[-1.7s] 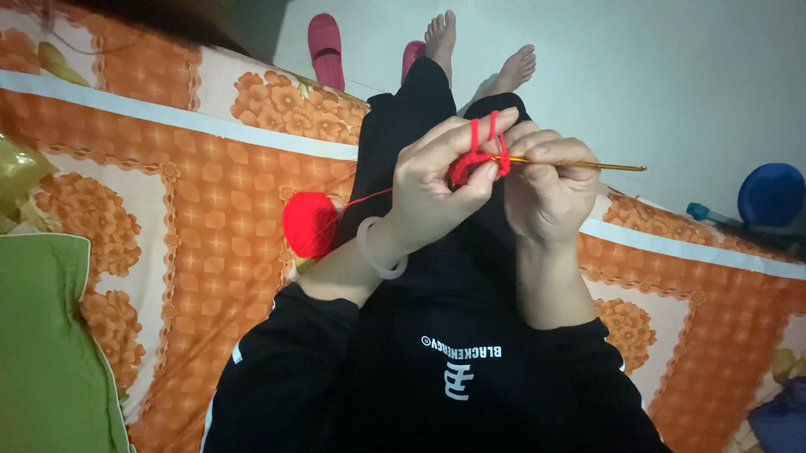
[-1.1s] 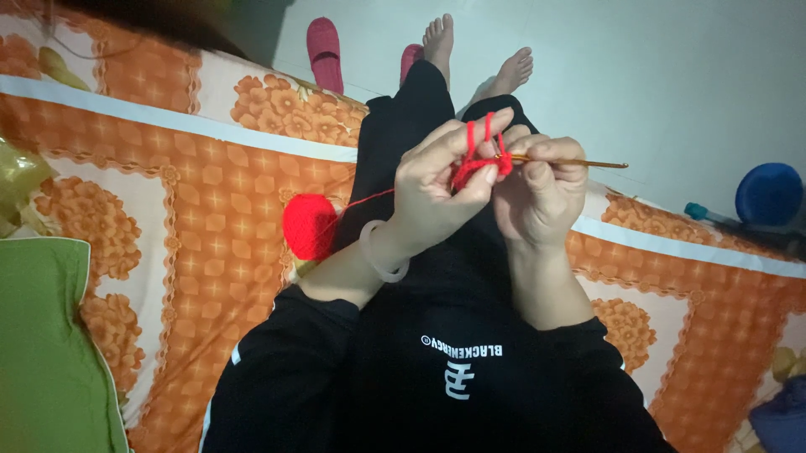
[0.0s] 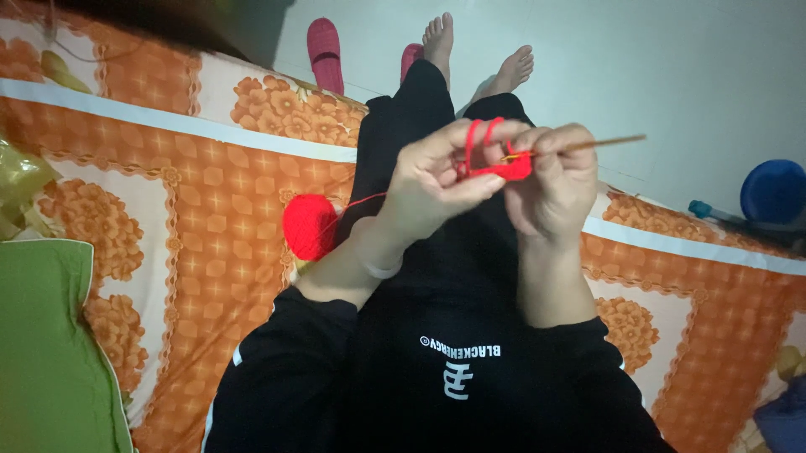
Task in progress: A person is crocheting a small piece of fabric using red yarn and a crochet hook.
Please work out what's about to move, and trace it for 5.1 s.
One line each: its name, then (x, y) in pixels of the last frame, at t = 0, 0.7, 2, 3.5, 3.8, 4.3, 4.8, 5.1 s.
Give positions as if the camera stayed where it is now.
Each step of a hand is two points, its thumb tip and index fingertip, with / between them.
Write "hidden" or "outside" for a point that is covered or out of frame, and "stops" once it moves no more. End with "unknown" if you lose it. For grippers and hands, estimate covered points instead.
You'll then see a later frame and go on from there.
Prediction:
gold crochet hook: (574, 147) (587, 135) (563, 187) (581, 184) (586, 192) (594, 193) (571, 163) (548, 178)
red crocheted yarn piece: (501, 170) (518, 176) (501, 168) (497, 159) (493, 165) (481, 181) (480, 189) (488, 174)
left hand: (503, 179)/(506, 132) (472, 152)/(468, 72) (511, 177)/(478, 84) (504, 168)/(457, 73) (496, 174)/(461, 79) (483, 187)/(487, 87) (479, 193)/(512, 94) (498, 186)/(505, 93)
right hand: (542, 152)/(543, 150) (565, 158)/(564, 149) (532, 176)/(540, 169) (537, 169)/(547, 164) (547, 173)/(555, 173) (543, 185)/(545, 182) (538, 176)/(536, 172) (518, 185)/(522, 175)

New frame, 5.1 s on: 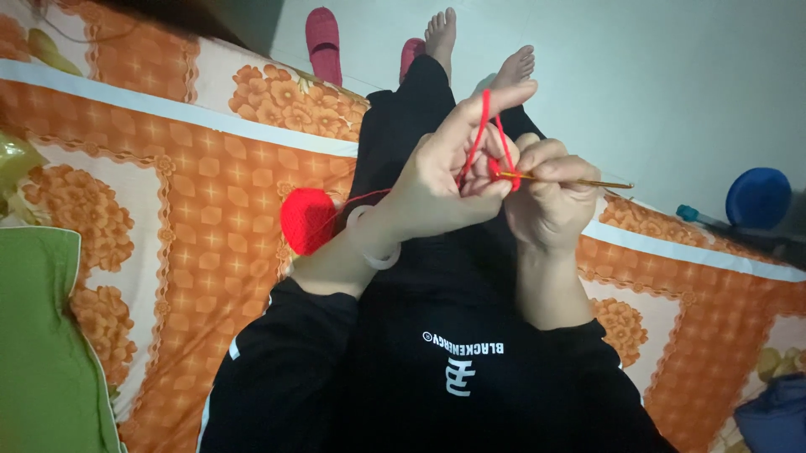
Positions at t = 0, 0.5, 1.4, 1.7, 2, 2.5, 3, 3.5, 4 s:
gold crochet hook: (564, 180) (593, 115) (621, 78) (617, 86) (646, 75) (626, 90) (630, 100) (656, 97) (676, 102)
red crocheted yarn piece: (504, 174) (525, 121) (559, 108) (553, 135) (566, 117) (538, 109) (528, 108) (542, 93) (560, 122)
left hand: (512, 186)/(527, 92) (519, 127)/(535, 44) (514, 124)/(566, 40) (489, 156)/(537, 98) (450, 93)/(457, 87) (551, 113)/outside (548, 99)/outside (540, 99)/outside (529, 91)/(496, 121)
right hand: (532, 185)/(538, 176) (569, 124)/(567, 114) (616, 89)/(616, 76) (614, 101)/(611, 92) (645, 86)/(644, 78) (602, 100)/(601, 91) (602, 106)/(598, 102) (620, 98)/(615, 101) (642, 100)/(638, 107)

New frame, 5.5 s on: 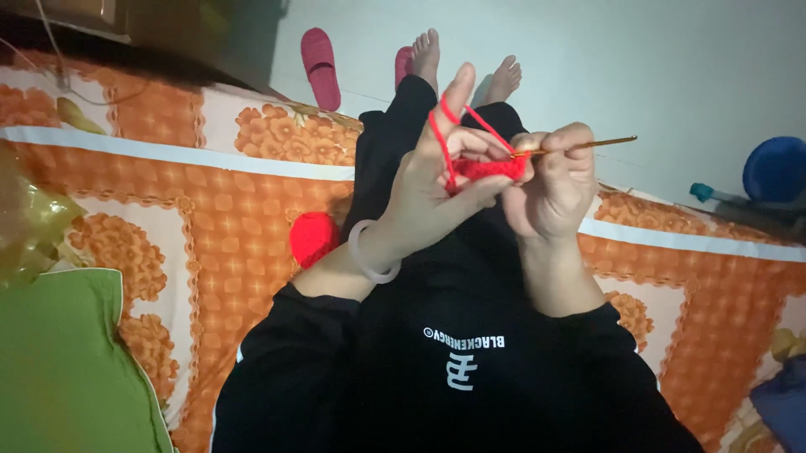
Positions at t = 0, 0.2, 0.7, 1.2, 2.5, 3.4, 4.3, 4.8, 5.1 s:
gold crochet hook: (572, 147) (573, 146) (590, 150) (584, 148) (578, 231) (612, 177) (582, 220) (558, 138) (532, 139)
left hand: (508, 177)/(463, 75) (500, 170)/(468, 80) (493, 166)/(471, 86) (490, 170)/(468, 82) (492, 164)/(481, 120) (493, 163)/(454, 75) (499, 164)/(448, 74) (504, 170)/(454, 75) (503, 170)/(452, 74)
right hand: (552, 159)/(550, 150) (550, 153)/(549, 149) (556, 158)/(556, 153) (552, 159)/(552, 153) (533, 205)/(523, 179) (548, 165)/(547, 162) (533, 184)/(533, 176) (542, 152)/(540, 143) (531, 148)/(524, 140)

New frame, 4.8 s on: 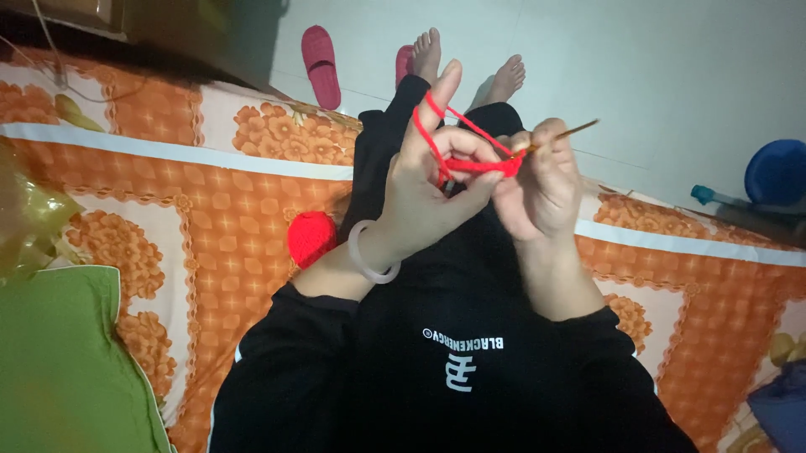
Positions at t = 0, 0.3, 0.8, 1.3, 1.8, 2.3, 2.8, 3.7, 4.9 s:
gold crochet hook: (555, 138) (530, 139) (518, 141) (525, 142) (550, 160) (555, 156) (552, 151) (537, 158) (577, 213)
red crocheted yarn piece: (484, 166) (477, 163) (476, 164) (478, 170) (471, 167) (478, 171) (475, 166) (474, 167) (458, 163)
left hand: (500, 171)/(448, 75) (499, 171)/(446, 74) (501, 172)/(447, 71) (500, 174)/(481, 101) (495, 173)/(487, 157) (493, 179)/(452, 75) (488, 172)/(448, 71) (495, 174)/(449, 79) (479, 166)/(442, 88)
right hand: (540, 152)/(538, 143) (529, 148)/(523, 140) (521, 146)/(516, 142) (525, 150)/(520, 146) (531, 170)/(528, 163) (523, 163)/(530, 157) (528, 162)/(533, 156) (520, 163)/(522, 157) (515, 169)/(513, 179)

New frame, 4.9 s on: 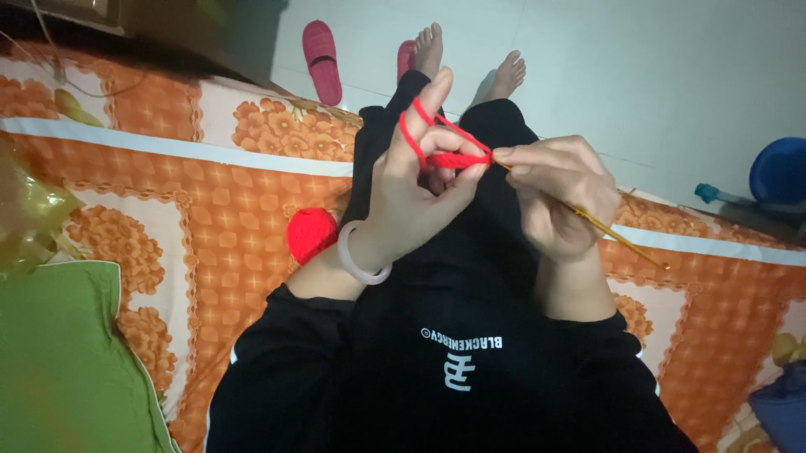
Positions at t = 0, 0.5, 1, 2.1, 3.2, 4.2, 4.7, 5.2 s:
gold crochet hook: (578, 211) (564, 205) (548, 213) (548, 199) (572, 154) (567, 177) (565, 192) (556, 196)
red crocheted yarn piece: (458, 160) (476, 167) (493, 168) (474, 155) (467, 163) (469, 167) (478, 168) (471, 164)
left hand: (479, 163)/(442, 83) (489, 165)/(443, 63) (499, 161)/(466, 73) (482, 154)/(456, 97) (488, 164)/(474, 71) (493, 167)/(473, 73) (502, 166)/(462, 94) (494, 159)/(468, 84)
right hand: (516, 166)/(514, 177) (520, 177)/(524, 179) (524, 186)/(521, 178) (517, 160)/(511, 160) (524, 162)/(527, 155) (508, 163)/(518, 164) (526, 167)/(535, 167) (512, 160)/(517, 165)

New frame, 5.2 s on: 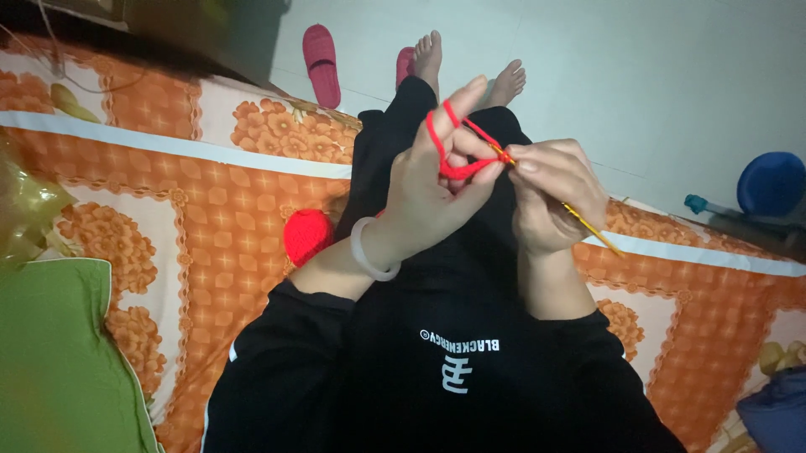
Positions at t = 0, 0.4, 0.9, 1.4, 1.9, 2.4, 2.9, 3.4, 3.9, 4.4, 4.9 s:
gold crochet hook: (558, 200) (551, 184) (577, 181) (593, 189) (593, 208) (600, 206) (595, 184) (592, 178) (580, 166) (556, 156) (556, 156)
red crocheted yarn piece: (475, 167) (485, 149) (483, 160) (477, 167) stops
left hand: (497, 162)/(475, 88) (508, 143)/(451, 70) (509, 161)/(473, 64) (499, 168)/(473, 73) (489, 172)/(484, 83) (484, 169)/(492, 80) (482, 170)/(487, 85) (479, 166)/(483, 88) (493, 171)/(486, 86) (497, 166)/(476, 92) (494, 170)/(474, 81)
right hand: (515, 164)/(520, 169) (521, 146)/(531, 148) (535, 162)/(545, 159) (547, 172)/(551, 170) (546, 182)/(545, 184) (546, 179)/(544, 182) (549, 168)/(553, 171) (547, 169)/(553, 170) (545, 168)/(551, 161) (533, 158)/(535, 154) (534, 159)/(534, 155)

